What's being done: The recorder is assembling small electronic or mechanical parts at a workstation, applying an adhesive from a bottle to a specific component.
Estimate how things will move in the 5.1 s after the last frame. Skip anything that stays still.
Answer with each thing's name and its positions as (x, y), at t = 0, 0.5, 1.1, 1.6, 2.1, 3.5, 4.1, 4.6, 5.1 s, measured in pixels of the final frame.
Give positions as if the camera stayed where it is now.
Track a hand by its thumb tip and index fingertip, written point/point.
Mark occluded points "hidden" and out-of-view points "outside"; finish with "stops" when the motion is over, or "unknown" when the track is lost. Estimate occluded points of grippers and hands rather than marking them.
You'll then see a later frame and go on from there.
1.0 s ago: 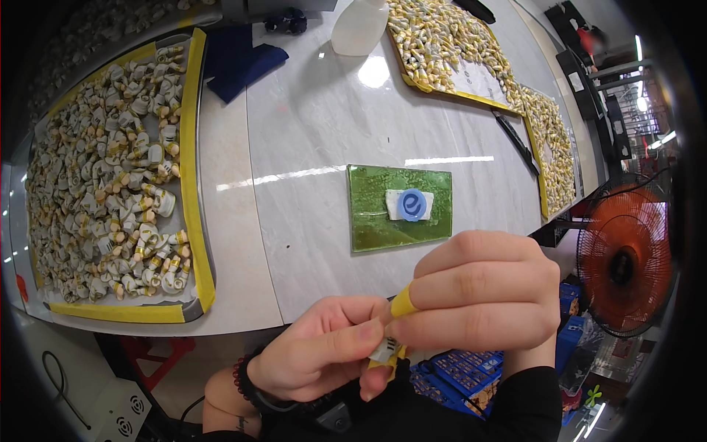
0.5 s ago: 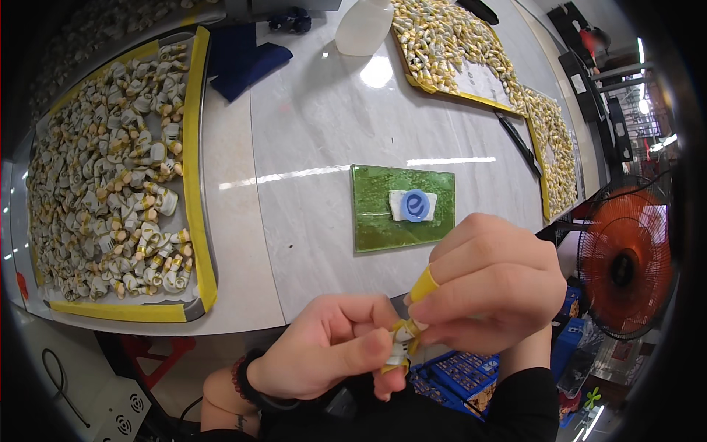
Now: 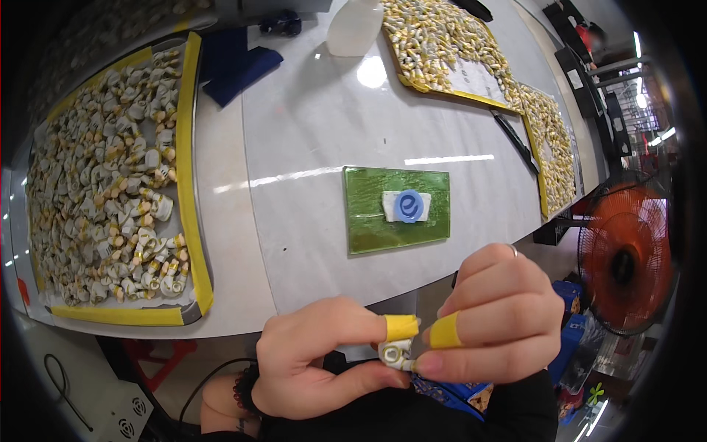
white and yellow figurine torso: (395, 354) (334, 336) (335, 342) (339, 345) (343, 347) (379, 368) (384, 371) (382, 358) (374, 355)
small white and yellow figurine arm: hidden hidden hidden (432, 230) hidden (399, 354) (401, 359) (402, 348) (382, 348)
left hand: (397, 371)/(392, 325) (344, 368)/(336, 305) (354, 368)/(330, 320) (355, 363)/(344, 318) (361, 399)/(338, 317) (398, 375)/(372, 345) (390, 371)/(377, 348) (403, 367)/(381, 332) (373, 376)/(371, 328)
right hand: (422, 354)/(421, 358) (563, 143)/(563, 132) (555, 141)/(557, 138) (449, 229)/(434, 216) (443, 214)/(433, 199) (405, 349)/(416, 343) (413, 356)/(418, 346) (410, 344)/(416, 336) (404, 362)/(407, 354)

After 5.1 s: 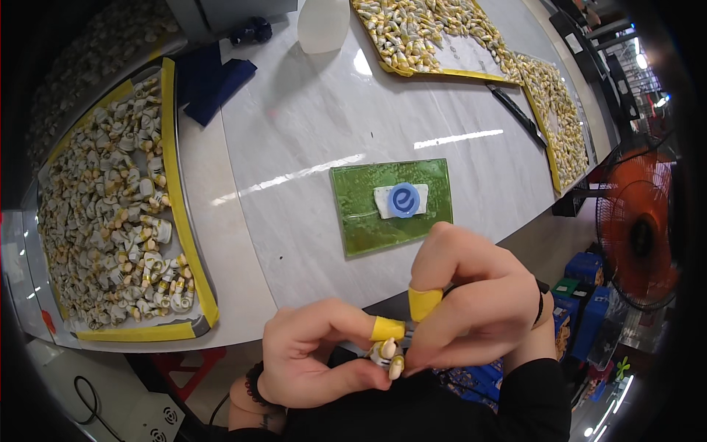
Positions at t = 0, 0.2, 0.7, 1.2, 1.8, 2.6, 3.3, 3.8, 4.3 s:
white and yellow figurine torso: (381, 355) (385, 358) (405, 372) (401, 360) (276, 381) hidden hidden hidden hidden
small white and yellow figurine arm: (389, 348) (393, 357) (430, 376) (414, 369) (296, 392) hidden hidden hidden hidden
white and yellow figurine torso: hidden hidden hidden hidden hidden hidden (289, 415) (339, 366) (373, 353)
small white and yellow figurine arm: hidden hidden hidden hidden hidden hidden (429, 40) (465, 177) (424, 208)
left hand: (381, 376)/(379, 327) (392, 378)/(384, 334) (407, 388)/(390, 347) (408, 383)/(388, 341) (273, 382)/(249, 355) (71, 108)/(73, 98) (302, 429)/(322, 397) (332, 389)/(352, 343) (357, 372)/(390, 325)
right hand: (412, 361)/(413, 355) (404, 370)/(411, 348) (415, 372)/(416, 354) (423, 369)/(423, 354) (440, 361)/(451, 343) (533, 261)/(546, 255) (437, 42)/(441, 34) (465, 177)/(468, 162) (443, 206)/(439, 199)

